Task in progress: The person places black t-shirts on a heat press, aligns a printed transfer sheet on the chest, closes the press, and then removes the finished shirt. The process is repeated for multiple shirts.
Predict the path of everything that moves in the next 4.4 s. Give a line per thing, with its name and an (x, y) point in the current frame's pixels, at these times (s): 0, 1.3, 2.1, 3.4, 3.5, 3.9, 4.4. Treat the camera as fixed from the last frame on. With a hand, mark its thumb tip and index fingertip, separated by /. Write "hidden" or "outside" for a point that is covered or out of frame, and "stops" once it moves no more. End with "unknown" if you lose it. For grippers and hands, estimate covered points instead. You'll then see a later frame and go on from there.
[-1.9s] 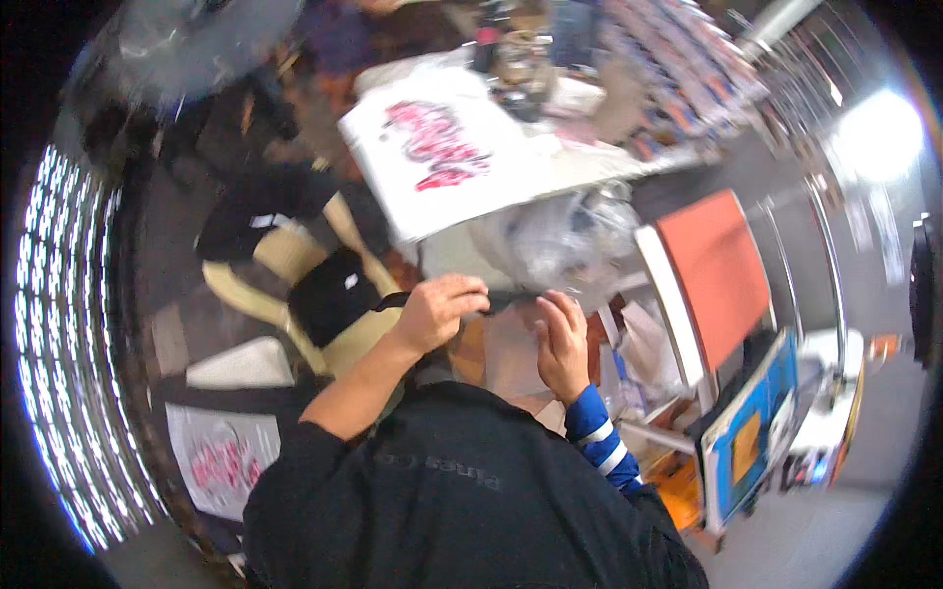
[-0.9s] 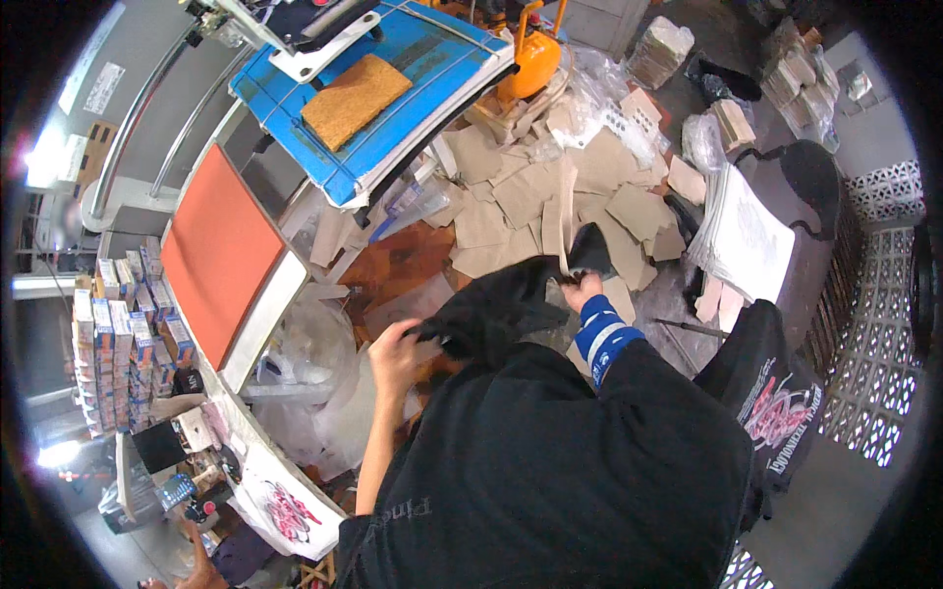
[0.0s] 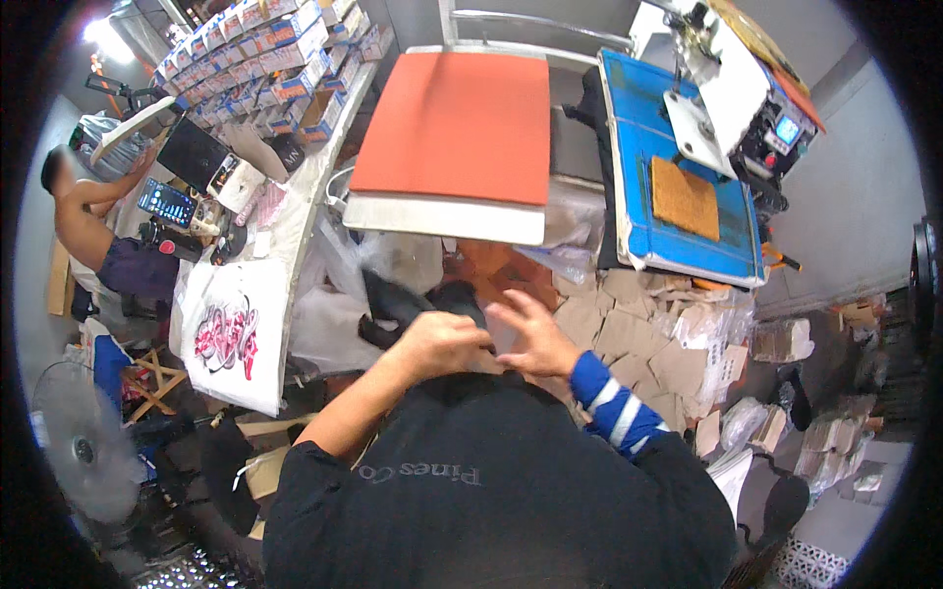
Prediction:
plain black t-shirt: (420, 306) (596, 450) (672, 448) (399, 258) (386, 224) (452, 127) (462, 160)
left hand: (470, 345)/(481, 343) (520, 306)/(544, 316) (733, 307)/(734, 297) (285, 234)/(281, 237) (269, 202)/(255, 211) (350, 46)/(345, 49) (385, 60)/(382, 67)
right hand: (508, 356)/(500, 325) (673, 523)/(682, 512) (771, 512)/(773, 512) (589, 285)/(590, 280) (617, 248)/(619, 240) (616, 58)/(624, 62) (580, 70)/(580, 75)

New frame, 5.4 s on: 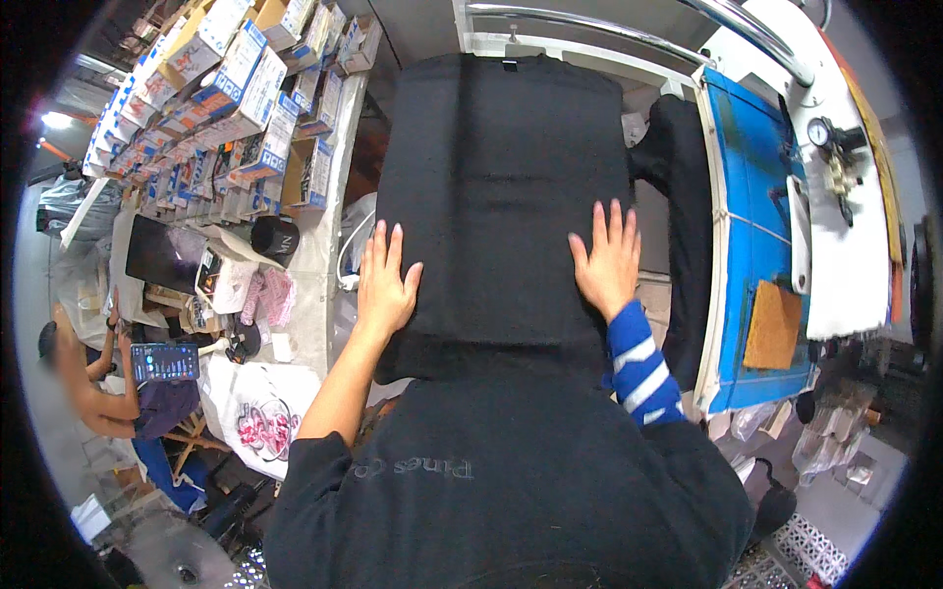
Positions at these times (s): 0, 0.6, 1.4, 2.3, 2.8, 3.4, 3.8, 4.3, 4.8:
plain black t-shirt: (501, 221) (500, 232) (500, 239) (505, 245) (504, 223) (503, 205) stops
left hand: (416, 265)/(395, 226) (367, 303)/(370, 304) (362, 298)/(372, 294) (376, 295)/(395, 298) (381, 141)/(410, 147) (400, 78)/(412, 94) (394, 75)/(385, 84) (384, 103)/(400, 110) (378, 98)/(371, 109)
right hand: (578, 239)/(602, 206) (632, 314)/(621, 318) (652, 313)/(641, 312) (610, 320)/(596, 317) (646, 151)/(619, 153) (617, 84)/(602, 93) (621, 84)/(636, 96) (627, 116)/(610, 119) (638, 117)/(640, 127)

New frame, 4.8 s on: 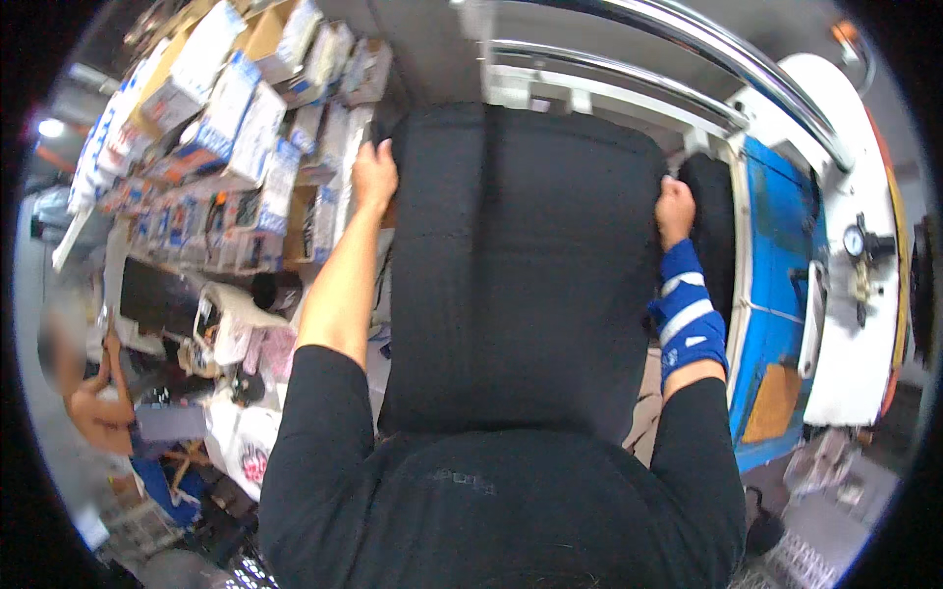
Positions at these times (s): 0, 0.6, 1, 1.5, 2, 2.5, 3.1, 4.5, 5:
plain black t-shirt: (519, 268) (517, 274) (520, 274) (520, 283) (530, 287) (524, 284) (526, 269) stops
small pink printed transfer sheet: hidden hidden hidden hidden hidden hidden hidden (522, 400) (562, 348)
left hand: (387, 139)/(378, 149) (396, 171)/(415, 188) (383, 359)/(394, 359) (380, 372)/(389, 369) (369, 371)/(380, 363) (391, 361)/(384, 345) (453, 445)/(457, 436) (504, 401)/(507, 391) (523, 198)/(524, 172)
right hand: (664, 175)/(664, 183) (659, 229)/(659, 230) (633, 373)/(616, 372) (649, 387)/(642, 384) (648, 380)/(641, 379) (641, 372)/(648, 372) (575, 445)/(576, 423) (543, 411)/(545, 399) (585, 363)/(587, 355)

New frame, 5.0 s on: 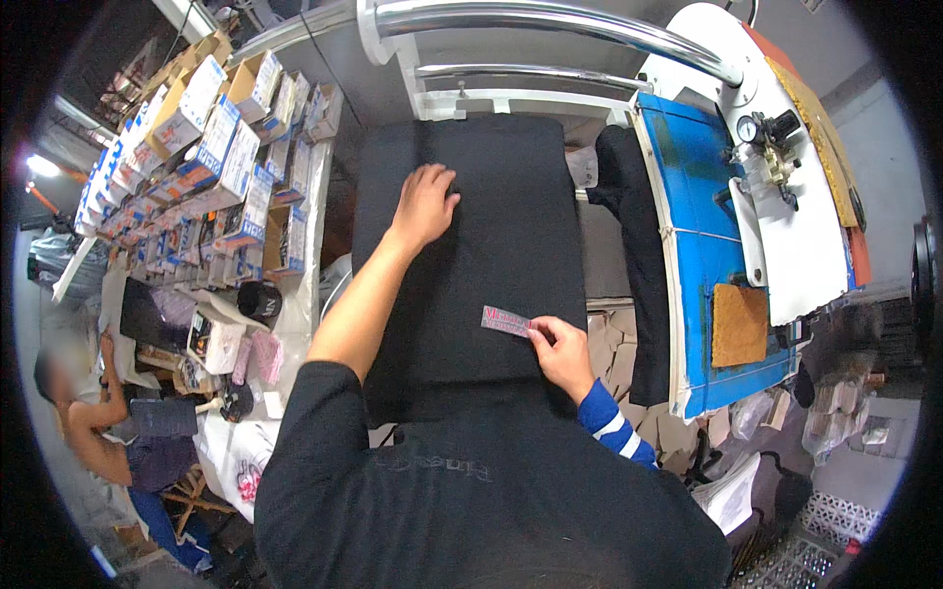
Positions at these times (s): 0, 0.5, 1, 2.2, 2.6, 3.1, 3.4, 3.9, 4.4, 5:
small pink printed transfer sheet: (508, 321) (506, 324) (506, 211) (510, 180) stops
left hand: (455, 197)/(452, 175) (473, 139)/(476, 137) (524, 145)/(521, 138) (503, 216)/(491, 186) (502, 217)/(490, 188) (501, 214)/(490, 187) (501, 214)/(490, 188) (499, 213)/(490, 187) (500, 213)/(490, 187) (476, 191)/(475, 184)
right hand: (533, 331)/(535, 325) (531, 332)/(531, 327) (530, 213)/(532, 210) (522, 215)/(530, 189) (554, 182)/(564, 177) (523, 215)/(537, 190) (523, 215)/(537, 190) (523, 215)/(535, 190) (522, 215)/(535, 190) (543, 209)/(557, 195)

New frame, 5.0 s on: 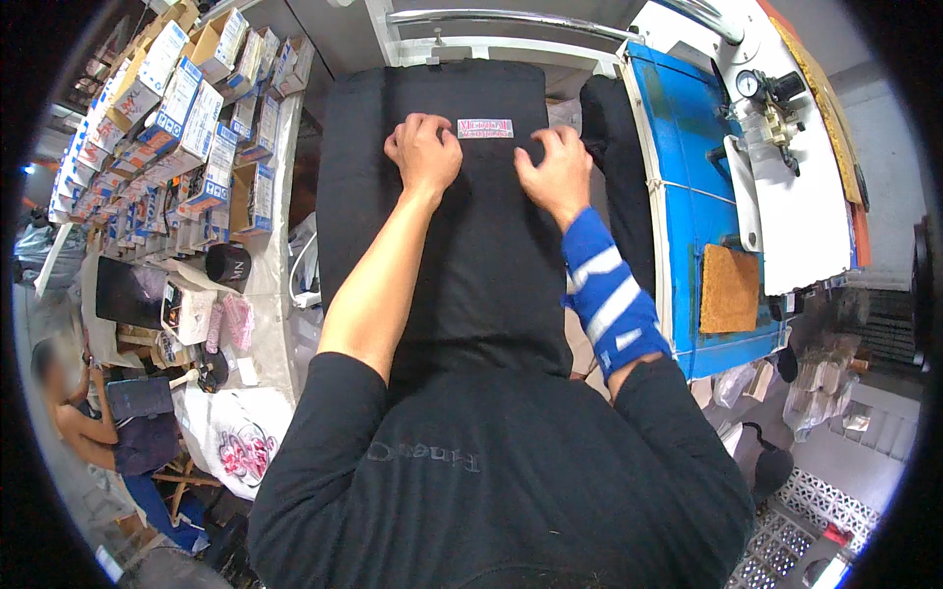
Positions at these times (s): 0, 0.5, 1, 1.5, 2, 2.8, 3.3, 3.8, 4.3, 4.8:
black t-shirt with Medical Technology print: (622, 184) (622, 184) (622, 184) (622, 184) (622, 184) (622, 184) (674, 205) (741, 303) (619, 301) (623, 335)
blue and white heat press head: (744, 184) (744, 184) (742, 195) (740, 195) (697, 200) (505, 216) (450, 195) stops
left hand: (449, 136)/(448, 129) (454, 148)/(450, 133) (455, 146)/(452, 131) (456, 146)/(453, 132) (455, 142)/(448, 124) (293, 344)/(291, 337) (329, 436)/(333, 426) (660, 294)/(673, 274) (653, 393)/(653, 388) (642, 397)/(645, 389)
right hand: (521, 154)/(536, 141) (801, 300)/(804, 298) (790, 292)/(789, 284) (786, 288)/(782, 285) (716, 300)/(730, 300) (473, 321)/(547, 272) (636, 324)/(641, 319) (778, 508)/(778, 493) (674, 318)/(680, 312) (697, 391)/(689, 381)

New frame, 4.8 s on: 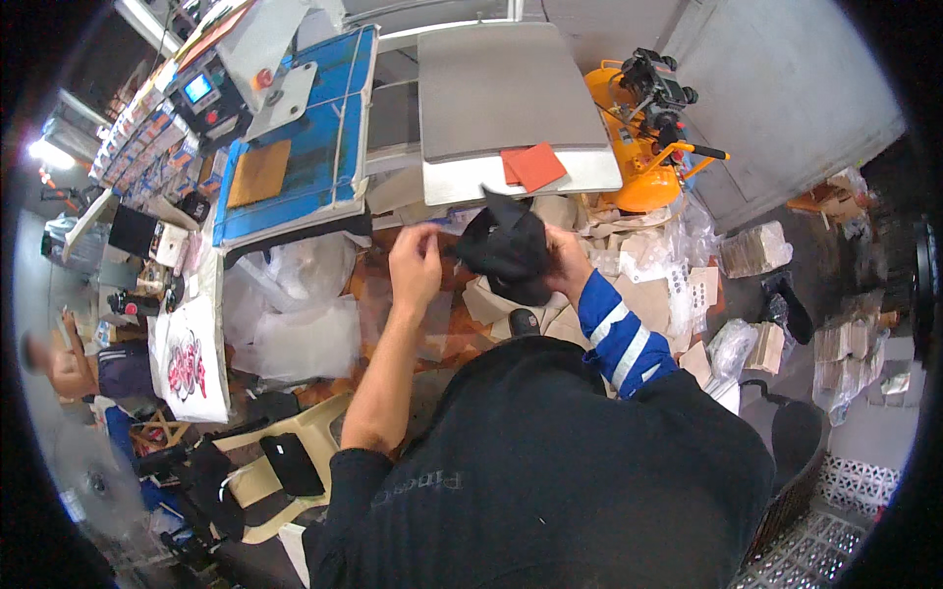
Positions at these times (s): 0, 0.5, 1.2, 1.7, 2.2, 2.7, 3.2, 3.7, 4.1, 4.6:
black t-shirt with Medical Technology print: (505, 247) (550, 299) (551, 277) (546, 277) (526, 251) (413, 178) (487, 290) (488, 275) (489, 263) (522, 158)
left hand: (440, 240)/(441, 230) (529, 194)/(527, 169) (516, 191)/(521, 173) (544, 212)/(551, 171) (508, 251)/(504, 239) (225, 179)/(218, 104) (396, 281)/(385, 272) (346, 279)/(329, 276) (350, 258)/(352, 245) (299, 121)/(297, 115)
right hand: (534, 239)/(518, 228) (584, 295)/(580, 286) (586, 264)/(578, 258) (567, 254)/(561, 246) (514, 284)/(522, 261) (580, 138)/(572, 145) (589, 263)/(589, 248) (631, 226)/(626, 214) (672, 214)/(672, 205) (725, 106)/(710, 89)

